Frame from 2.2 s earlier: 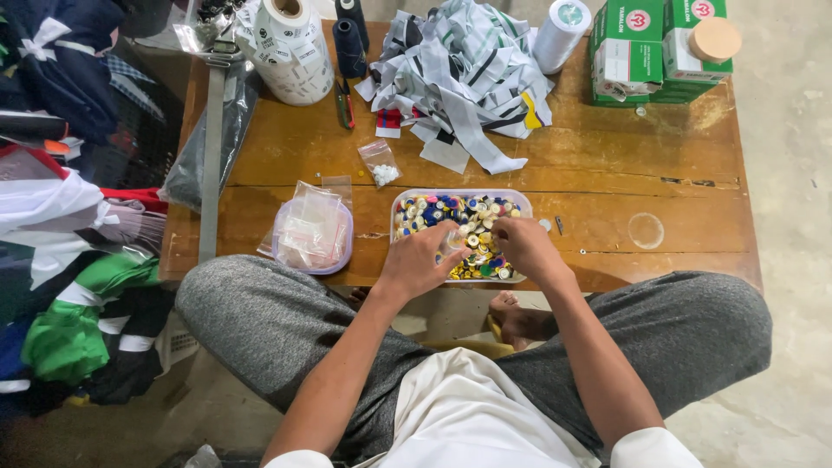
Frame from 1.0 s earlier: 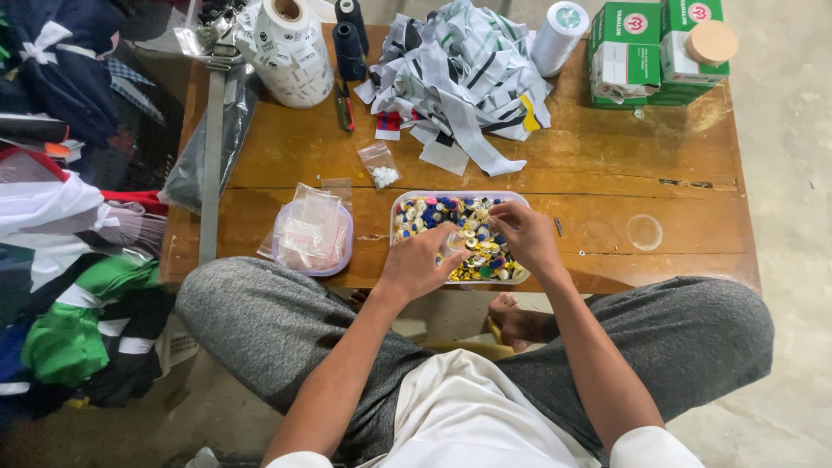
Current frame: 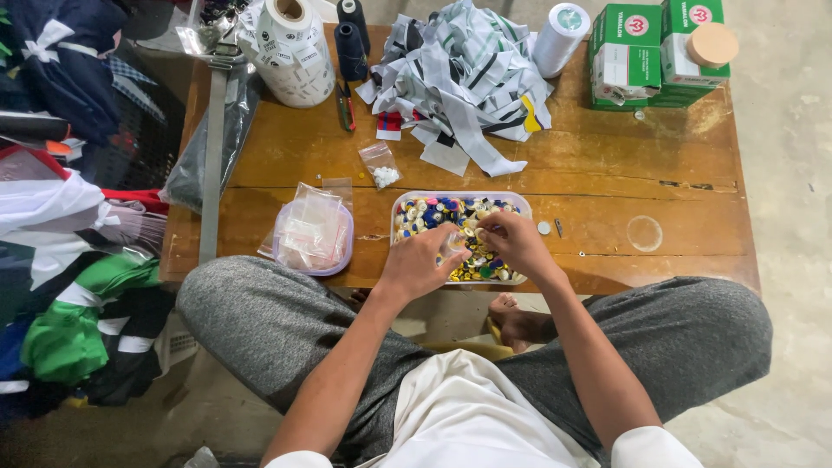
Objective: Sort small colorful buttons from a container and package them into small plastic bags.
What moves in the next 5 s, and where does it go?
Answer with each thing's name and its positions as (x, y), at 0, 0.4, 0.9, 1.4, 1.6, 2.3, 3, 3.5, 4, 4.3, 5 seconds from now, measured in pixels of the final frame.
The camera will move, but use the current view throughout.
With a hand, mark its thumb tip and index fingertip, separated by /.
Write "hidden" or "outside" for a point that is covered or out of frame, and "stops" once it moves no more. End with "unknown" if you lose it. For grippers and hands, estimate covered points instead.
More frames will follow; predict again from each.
right hand: (480, 238)/(477, 224) (490, 222)/(483, 210) (481, 230)/(481, 219) (467, 240)/(465, 225) (462, 248)/(459, 236) (501, 245)/(500, 235) (485, 241)/(477, 226) (490, 223)/(477, 219) (478, 231)/(478, 221) (473, 236)/(468, 223) (472, 234)/(463, 230)

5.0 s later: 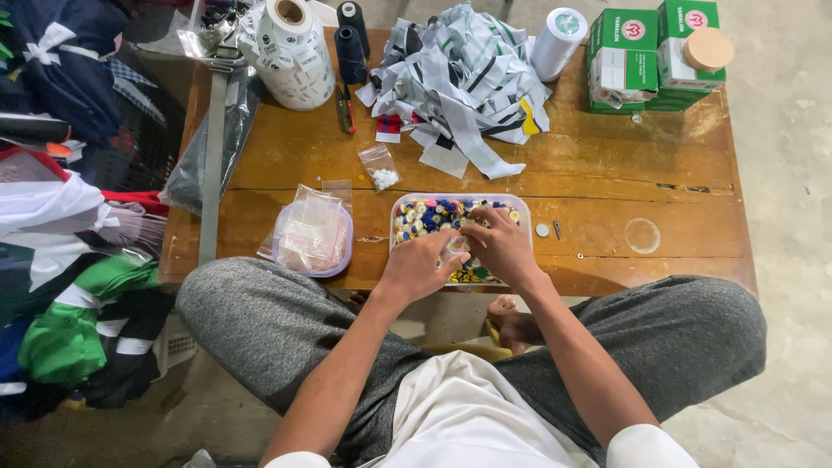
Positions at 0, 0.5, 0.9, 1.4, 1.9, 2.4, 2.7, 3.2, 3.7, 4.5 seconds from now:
left hand: (463, 258)/(459, 238) (464, 258)/(459, 238) (463, 258)/(458, 238) (462, 257)/(456, 237) (466, 259)/(456, 236) (456, 256)/(450, 232) (458, 255)/(449, 223) (460, 259)/(458, 235) (466, 262)/(454, 223) (469, 247)/(456, 216)
right hand: (472, 236)/(463, 232) (472, 237)/(467, 229) (471, 233)/(464, 229) (467, 232)/(462, 223) (461, 243)/(458, 233) (452, 258)/(449, 246) (466, 239)/(461, 230) (476, 231)/(471, 223) (463, 239)/(461, 235) (458, 251)/(455, 233)

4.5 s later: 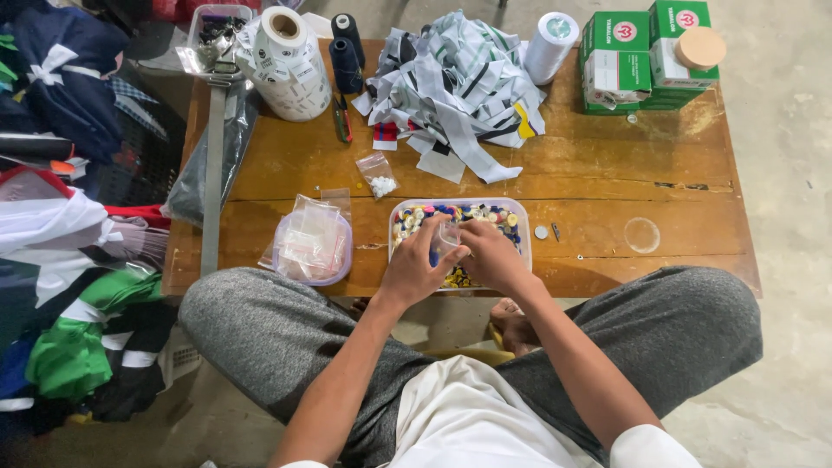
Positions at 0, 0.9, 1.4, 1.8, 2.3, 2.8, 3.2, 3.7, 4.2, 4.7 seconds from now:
right hand: (456, 255)/(453, 237) (480, 222)/(476, 219) (475, 231)/(475, 227) (469, 236)/(464, 228) (470, 229)/(465, 222) (462, 262)/(455, 244) (465, 245)/(463, 231) (486, 231)/(471, 225) (471, 235)/(469, 226) (473, 237)/(470, 227)

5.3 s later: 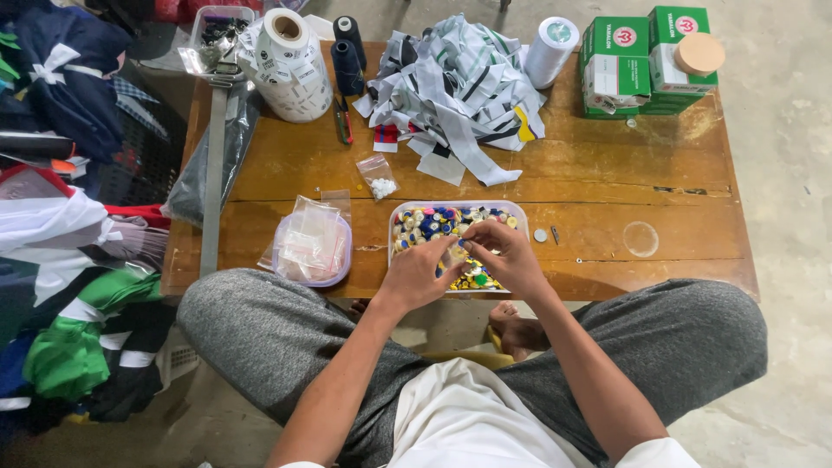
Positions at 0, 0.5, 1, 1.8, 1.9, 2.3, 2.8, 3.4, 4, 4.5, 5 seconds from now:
right hand: (464, 247)/(464, 237) (475, 233)/(470, 228) (458, 267)/(456, 258) (478, 248)/(471, 240) (477, 247)/(471, 240) (479, 235)/(478, 231) (471, 248)/(468, 231) (472, 251)/(464, 238) (476, 257)/(467, 251) (482, 263)/(474, 256) (466, 254)/(458, 245)

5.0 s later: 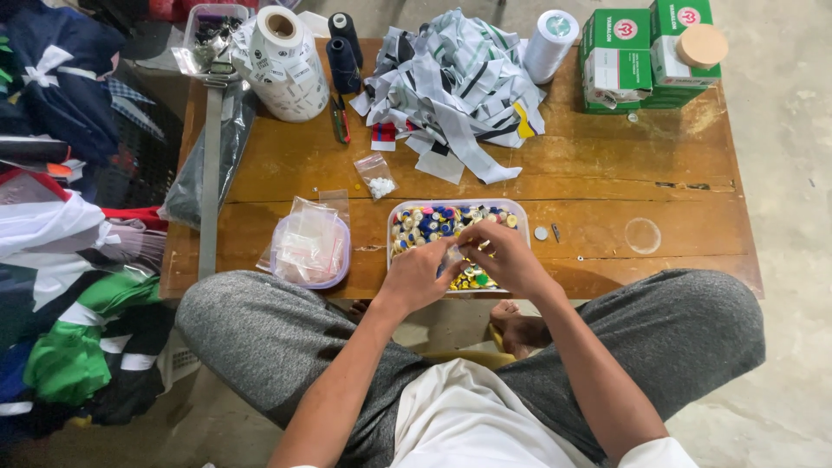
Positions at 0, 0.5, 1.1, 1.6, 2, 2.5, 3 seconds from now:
right hand: (465, 252)/(458, 242) (471, 239)/(461, 230) (466, 261)/(460, 246) (465, 267)/(458, 252) (474, 246)/(466, 238) (486, 227)/(473, 222) (478, 240)/(472, 229)

